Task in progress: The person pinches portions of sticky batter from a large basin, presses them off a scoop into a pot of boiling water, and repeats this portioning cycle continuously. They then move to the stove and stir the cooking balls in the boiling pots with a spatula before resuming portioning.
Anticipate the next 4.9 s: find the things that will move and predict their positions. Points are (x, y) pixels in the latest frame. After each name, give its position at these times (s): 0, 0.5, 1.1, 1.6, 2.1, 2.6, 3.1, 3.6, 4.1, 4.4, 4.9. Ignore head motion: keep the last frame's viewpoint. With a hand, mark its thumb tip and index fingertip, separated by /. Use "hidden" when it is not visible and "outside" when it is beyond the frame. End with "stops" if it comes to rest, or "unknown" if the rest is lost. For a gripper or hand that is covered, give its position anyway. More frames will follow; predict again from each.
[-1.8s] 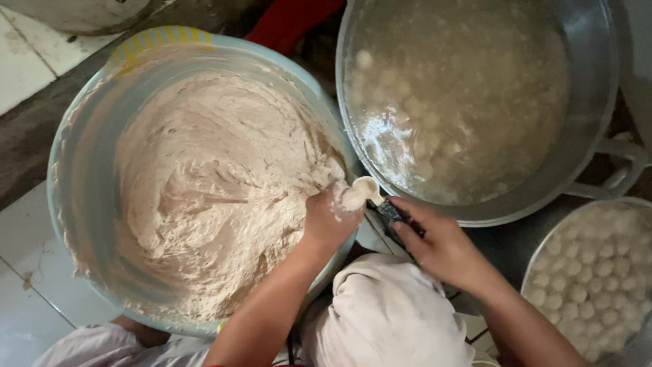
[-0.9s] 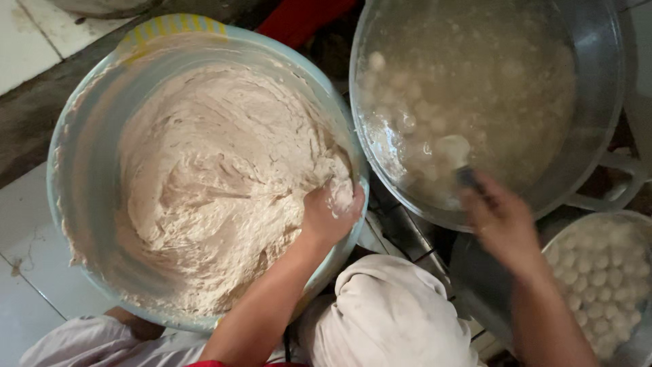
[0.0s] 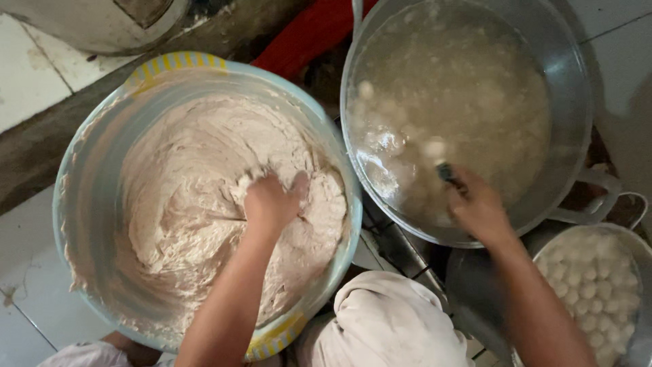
small white scoop with black handle: (444, 169) (454, 174) (378, 225) (462, 185) (373, 230) (463, 187) (380, 221) (406, 169) (462, 117) (407, 171) (366, 208)
left hand: (305, 172)/(274, 183) (353, 199)/(340, 201) (355, 215)/(341, 200) (351, 204)/(339, 204) (359, 220)/(348, 208) (344, 206)/(335, 206) (359, 212)/(348, 201) (328, 249)/(308, 248) (343, 184)/(319, 174) (347, 185)/(336, 190) (345, 205)/(339, 191)
right hand: (445, 186)/(443, 167) (455, 193)/(460, 178) (395, 244)/(385, 223) (465, 206)/(464, 183) (385, 248)/(373, 225) (464, 205)/(469, 179) (397, 244)/(388, 217) (414, 184)/(405, 164) (459, 127)/(468, 107) (419, 188)/(414, 172) (386, 224)/(374, 207)

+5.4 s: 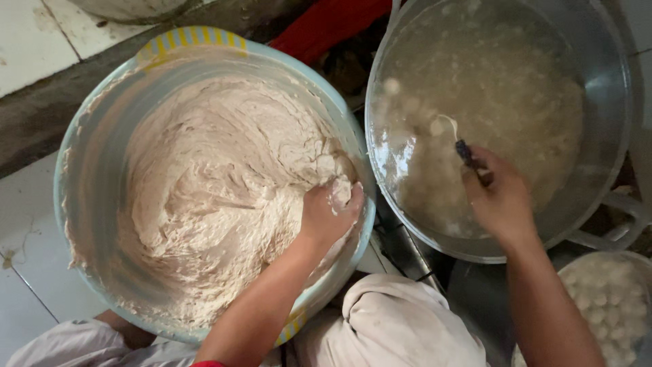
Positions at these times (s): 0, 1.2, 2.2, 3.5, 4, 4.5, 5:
small white scoop with black handle: (461, 148) (433, 176) (460, 109) (445, 136) (371, 207) (448, 131) (375, 207)
left hand: (359, 185)/(350, 190) (363, 193)/(354, 195) (271, 68)/(210, 58) (358, 185)/(345, 181) (363, 195)/(354, 188) (360, 189)/(349, 185) (360, 198)/(354, 193)
right hand: (463, 172)/(466, 153) (438, 193)/(432, 190) (455, 116)/(472, 98) (448, 151)/(451, 122) (387, 227)/(380, 199) (449, 147)/(450, 115) (385, 227)/(379, 202)

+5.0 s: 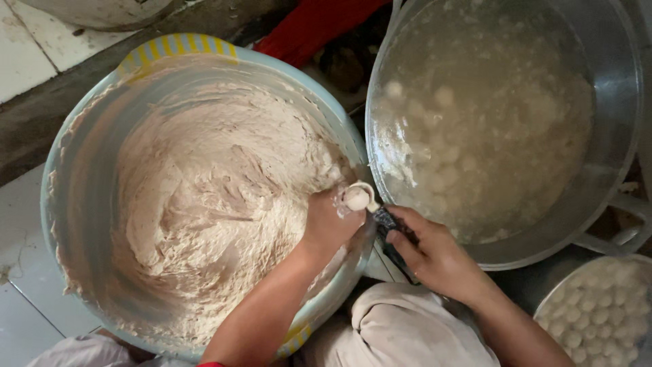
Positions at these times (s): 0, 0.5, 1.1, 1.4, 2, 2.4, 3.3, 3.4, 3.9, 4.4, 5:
small white scoop with black handle: (379, 213) (456, 147) (377, 226) (393, 204) (468, 140) (485, 182) (517, 183) (513, 186) (435, 232) (389, 258) (419, 249)
left hand: (363, 201)/(357, 196) (362, 204)/(345, 198) (361, 210)/(354, 202) (309, 192)/(284, 191) (303, 294)/(276, 269) (352, 186)/(321, 153) (321, 263)/(308, 240) (334, 232)/(305, 213) (372, 218)/(355, 221) (369, 235)/(356, 226) (373, 227)/(361, 236)
right hand: (390, 234)/(383, 208) (451, 157)/(457, 126) (390, 246)/(381, 218) (404, 214)/(388, 193) (463, 160)/(469, 138) (479, 205)/(487, 196) (516, 200)/(518, 185) (513, 204)/(515, 186) (452, 255)/(443, 235) (406, 282)/(395, 253) (437, 271)/(434, 245)

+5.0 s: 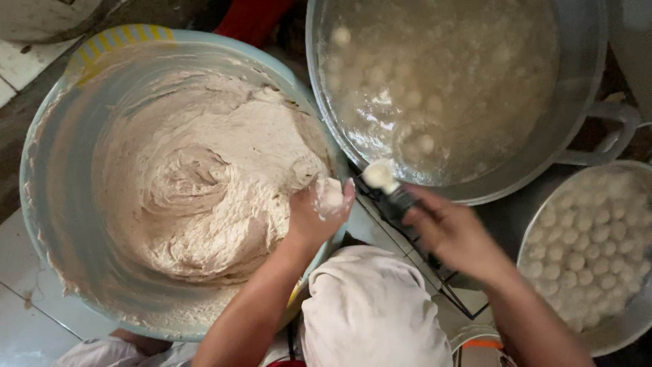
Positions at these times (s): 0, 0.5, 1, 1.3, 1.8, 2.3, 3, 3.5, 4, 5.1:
small white scoop with black handle: (397, 197) (409, 189) (401, 195) (367, 209) (462, 139) (503, 148) (353, 235) (466, 176) (366, 229) (367, 219)
left hand: (347, 183)/(338, 195) (339, 185)/(314, 186) (350, 187)/(336, 191) (353, 198)/(346, 191) (319, 186)/(287, 183) (328, 203)/(297, 181) (341, 221)/(327, 212) (333, 199)/(316, 201) (347, 213)/(343, 208) (351, 209)/(342, 198)
right hand: (417, 214)/(412, 190) (422, 213)/(414, 183) (418, 215)/(412, 192) (384, 229)/(370, 205) (468, 164)/(475, 138) (503, 171)/(519, 154) (369, 252)/(358, 224) (470, 195)/(474, 174) (378, 248)/(367, 220) (378, 236)/(366, 214)

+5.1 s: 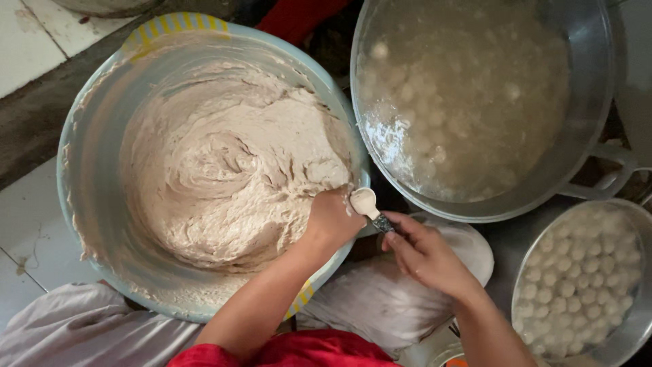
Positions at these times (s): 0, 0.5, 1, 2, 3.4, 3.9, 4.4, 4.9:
small white scoop with black handle: (379, 219) (480, 165) (405, 210) (417, 212) (386, 221) (462, 201) (391, 221) (449, 183)
left hand: (363, 210)/(355, 199) (346, 129)/(321, 115) (368, 194)/(351, 200) (363, 195)/(352, 192) (367, 206)/(361, 206) (369, 201)/(344, 199) (372, 207)/(360, 202) (298, 150)/(275, 153)
right hand: (389, 236)/(379, 215) (490, 187)/(496, 165) (421, 230)/(418, 211) (427, 230)/(431, 208) (395, 241)/(396, 216) (467, 222)/(473, 197) (396, 242)/(397, 213) (444, 198)/(451, 173)

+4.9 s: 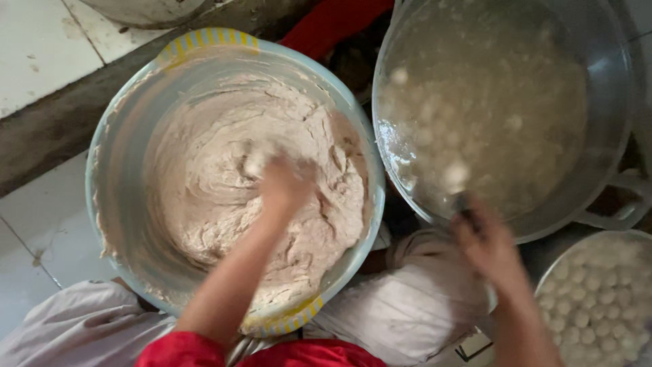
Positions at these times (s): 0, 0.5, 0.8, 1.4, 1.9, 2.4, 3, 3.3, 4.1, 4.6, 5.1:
small white scoop with black handle: (463, 202) (524, 183) (511, 193) (405, 235) (468, 225) (405, 239) (492, 196) (511, 193) (444, 223) (403, 236) (464, 220)
left hand: (315, 160)/(291, 161) (174, 48)/(185, 58) (355, 124)/(350, 107) (378, 225)/(373, 210) (369, 203)/(353, 201) (383, 225)/(371, 220) (360, 213)/(324, 188) (370, 210)/(356, 211) (374, 209)/(355, 205) (380, 223)/(371, 220) (374, 214)/(352, 209)
right hand: (457, 217)/(465, 192) (522, 205)/(533, 188) (517, 215)/(525, 198) (410, 259)/(414, 225) (470, 243)/(480, 216) (411, 261)/(416, 231) (492, 215)/(499, 198) (502, 216)/(515, 201) (450, 245)/(456, 217) (410, 260)/(410, 228) (465, 242)/(468, 213)

